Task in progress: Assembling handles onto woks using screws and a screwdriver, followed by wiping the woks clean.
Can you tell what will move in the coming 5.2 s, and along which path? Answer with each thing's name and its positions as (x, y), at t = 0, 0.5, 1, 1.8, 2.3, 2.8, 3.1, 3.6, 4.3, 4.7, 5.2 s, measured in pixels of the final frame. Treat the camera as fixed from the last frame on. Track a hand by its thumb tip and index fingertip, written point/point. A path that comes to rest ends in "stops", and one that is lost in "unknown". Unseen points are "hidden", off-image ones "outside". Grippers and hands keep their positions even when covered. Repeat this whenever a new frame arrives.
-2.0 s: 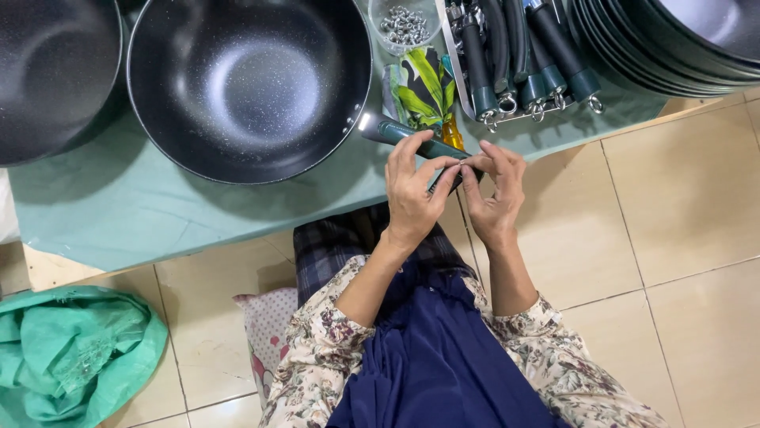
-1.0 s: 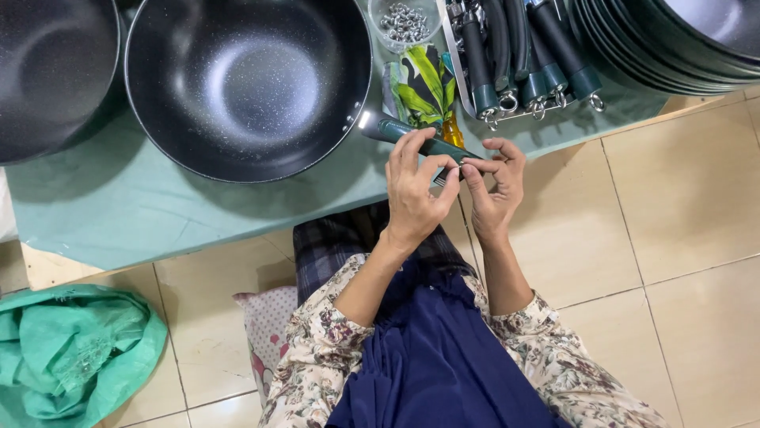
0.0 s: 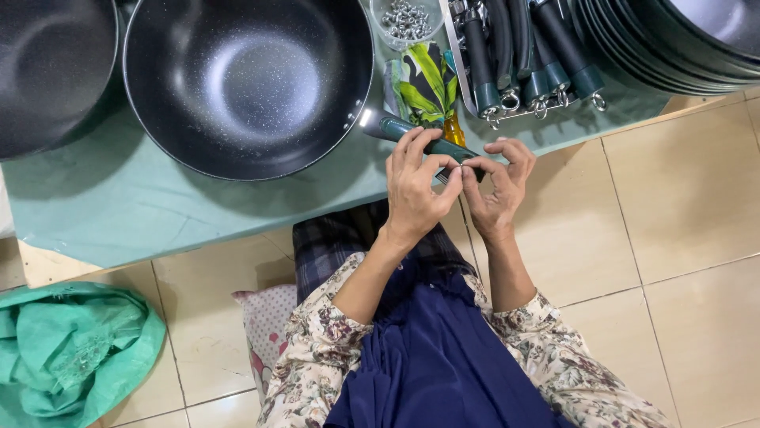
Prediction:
green leaf-patterned cloth: (423, 83) (423, 83) (423, 83) (423, 83) (409, 86) (456, 140) (394, 132) (430, 138) (448, 139) (389, 122) (397, 130)
left hand: (457, 169)/(453, 169) (457, 168)/(455, 163) (455, 164)/(455, 159) (397, 158)/(405, 147) (379, 135)/(389, 131) (384, 129)/(392, 126) (383, 125)/(391, 126) (368, 125)/(390, 125) (363, 121)/(378, 126) (366, 119)/(379, 124) (345, 125)/(374, 121)
right hand: (462, 163)/(467, 161) (464, 161)/(468, 160) (464, 159)/(466, 159) (446, 117)/(448, 93) (422, 106)/(409, 86) (478, 140)/(469, 110) (400, 150)/(380, 97) (451, 159)/(425, 104) (423, 171)/(410, 100) (399, 142)/(370, 86) (420, 117)/(372, 99)

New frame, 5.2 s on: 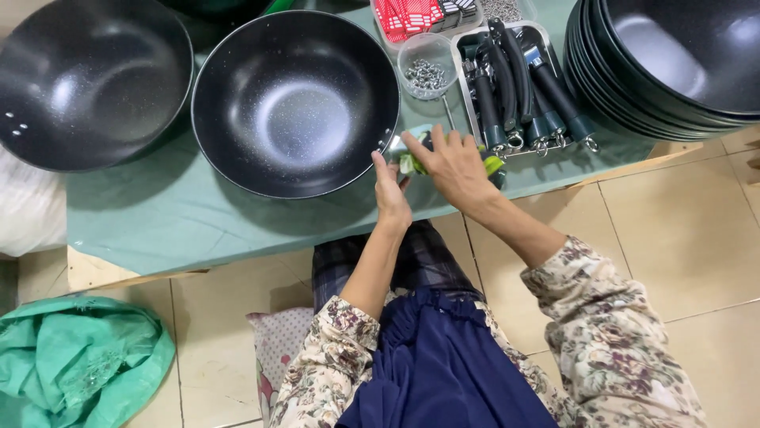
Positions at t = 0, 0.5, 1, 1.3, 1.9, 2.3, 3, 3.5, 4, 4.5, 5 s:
black wok with dark green handle: (296, 103) (296, 103) (297, 102) (297, 103) (298, 101) (303, 100) (300, 107) (319, 121) stops
green leaf-patterned cloth: (419, 155) (453, 164) (406, 152) (444, 167) (429, 179) (396, 226) (313, 150) (321, 166) (258, 123) (327, 98) (283, 125)
left hand: (375, 149)/(396, 151) (372, 152)/(400, 150) (376, 148)/(390, 152) (373, 153)/(397, 151) (376, 156)/(402, 153) (345, 190)/(368, 187) (280, 233)/(272, 215) (174, 178)/(180, 167) (192, 164)/(185, 145) stops
right hand: (439, 147)/(399, 129) (462, 187)/(445, 146) (424, 166)/(397, 129) (465, 185)/(438, 145) (449, 199)/(419, 165) (408, 254)/(384, 218) (315, 174)/(318, 147) (346, 188)/(334, 176) (284, 163)/(265, 143) (372, 95)/(324, 78) (293, 147)/(275, 125)

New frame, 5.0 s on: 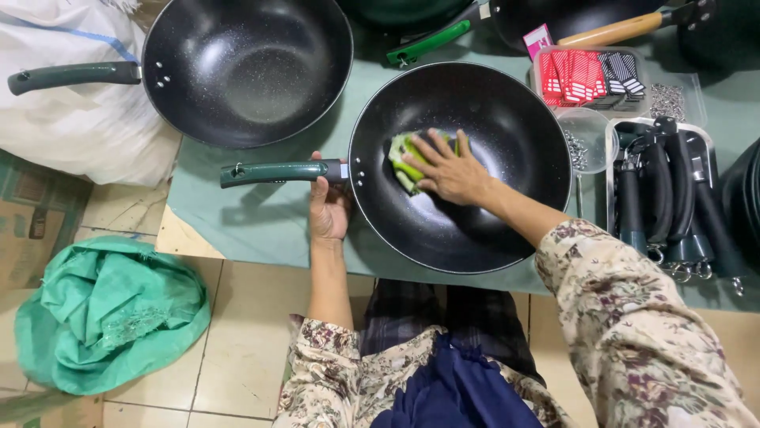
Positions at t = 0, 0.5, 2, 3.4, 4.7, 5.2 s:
green leaf-patterned cloth: (412, 160) (425, 219) (473, 93) (466, 204) (453, 220) (461, 169)
right hand: (414, 185)/(402, 157) (426, 250)/(414, 221) (497, 116)/(465, 85) (466, 223)/(472, 228) (474, 246)/(452, 223) (470, 202)/(458, 172)

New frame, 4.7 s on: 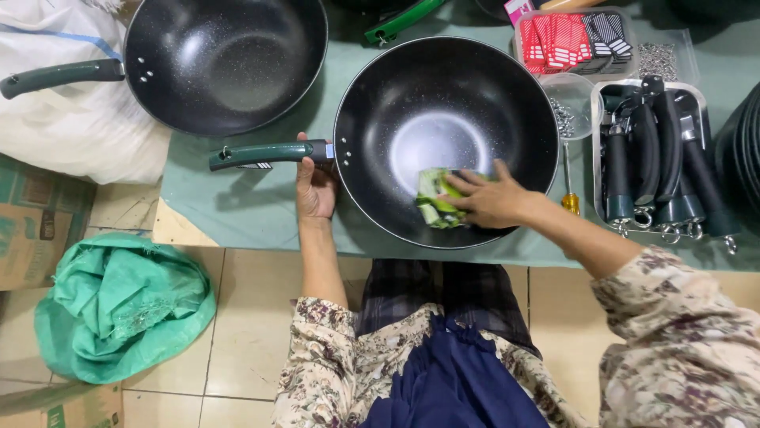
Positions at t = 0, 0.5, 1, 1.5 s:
green leaf-patterned cloth: (442, 197) (449, 145) (389, 88) (430, 147)
right hand: (463, 222)/(441, 200) (460, 179)/(447, 149) (396, 125)/(385, 81) (431, 183)/(428, 143)

